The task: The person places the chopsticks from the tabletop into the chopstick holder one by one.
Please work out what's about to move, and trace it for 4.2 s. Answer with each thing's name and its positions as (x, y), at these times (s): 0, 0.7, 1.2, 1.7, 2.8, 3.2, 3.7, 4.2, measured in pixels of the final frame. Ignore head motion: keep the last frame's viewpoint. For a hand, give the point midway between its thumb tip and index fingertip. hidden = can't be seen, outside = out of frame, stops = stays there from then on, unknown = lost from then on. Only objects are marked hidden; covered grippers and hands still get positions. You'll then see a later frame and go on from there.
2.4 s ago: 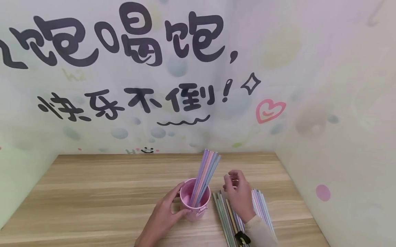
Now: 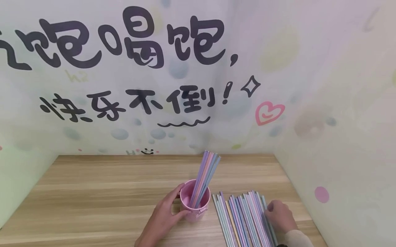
light blue chopstick: (270, 222) (256, 173) (246, 163) (229, 164) (209, 184) stops
right hand: (265, 210) (258, 167) (256, 153) (239, 155) (213, 175) (222, 177) (252, 189) (264, 205)

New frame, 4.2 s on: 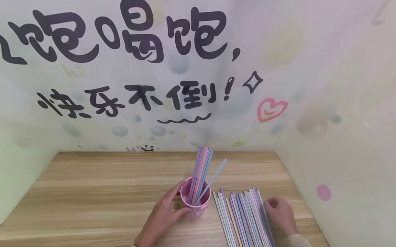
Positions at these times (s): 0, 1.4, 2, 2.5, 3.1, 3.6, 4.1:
pale green chopstick: (267, 218) (270, 215) (270, 180) (254, 167) (221, 176) (214, 180) (209, 181)
right hand: (265, 202) (268, 204) (273, 172) (266, 157) (229, 167) (219, 173) (214, 177)

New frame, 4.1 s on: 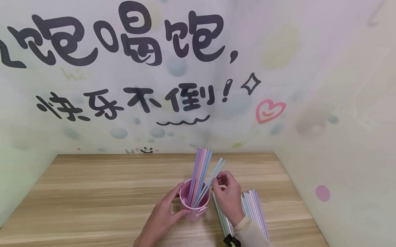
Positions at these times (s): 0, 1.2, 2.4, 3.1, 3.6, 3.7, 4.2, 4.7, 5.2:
purple chopstick: hidden (262, 217) (263, 219) (267, 219) (265, 190) (267, 186) (253, 170) (219, 178) (212, 183)
right hand: (213, 179) (254, 199) (261, 209) (264, 204) (268, 180) (270, 177) (264, 161) (227, 167) (215, 175)

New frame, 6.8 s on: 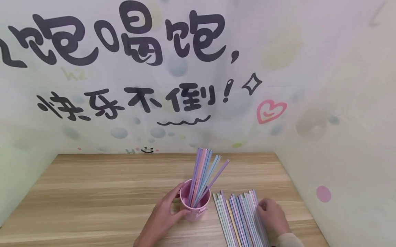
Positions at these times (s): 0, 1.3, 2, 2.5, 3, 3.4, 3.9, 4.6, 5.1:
light blue chopstick: (262, 218) (263, 196) (246, 170) (222, 171) (212, 181) (209, 181) stops
right hand: (257, 207) (262, 188) (251, 162) (227, 164) (216, 175) (215, 177) (241, 189) (257, 209) (255, 209)

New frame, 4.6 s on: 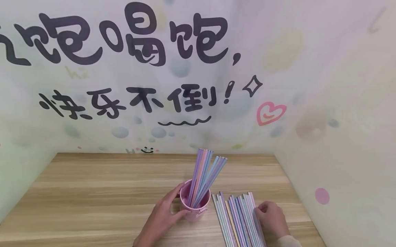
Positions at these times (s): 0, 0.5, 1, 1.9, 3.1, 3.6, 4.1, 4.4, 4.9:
pink chopstick: (259, 219) (259, 219) (259, 219) (259, 202) (216, 178) (211, 182) stops
right hand: (256, 210) (255, 210) (256, 210) (261, 180) (221, 168) (214, 176) (234, 180) (244, 189) (252, 205)

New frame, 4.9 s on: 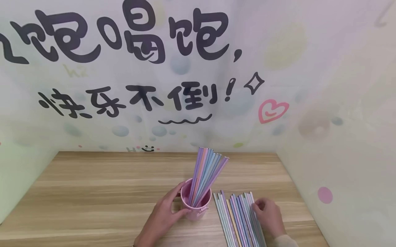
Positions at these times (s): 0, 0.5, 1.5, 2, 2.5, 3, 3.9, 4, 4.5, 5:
pale whitish-pink chopstick: (258, 218) (259, 219) (265, 208) (246, 189) (241, 163) (217, 177) (212, 182) stops
right hand: (253, 205) (256, 210) (264, 191) (251, 170) (250, 153) (223, 166) (215, 177) (216, 177) (236, 182) (254, 200)

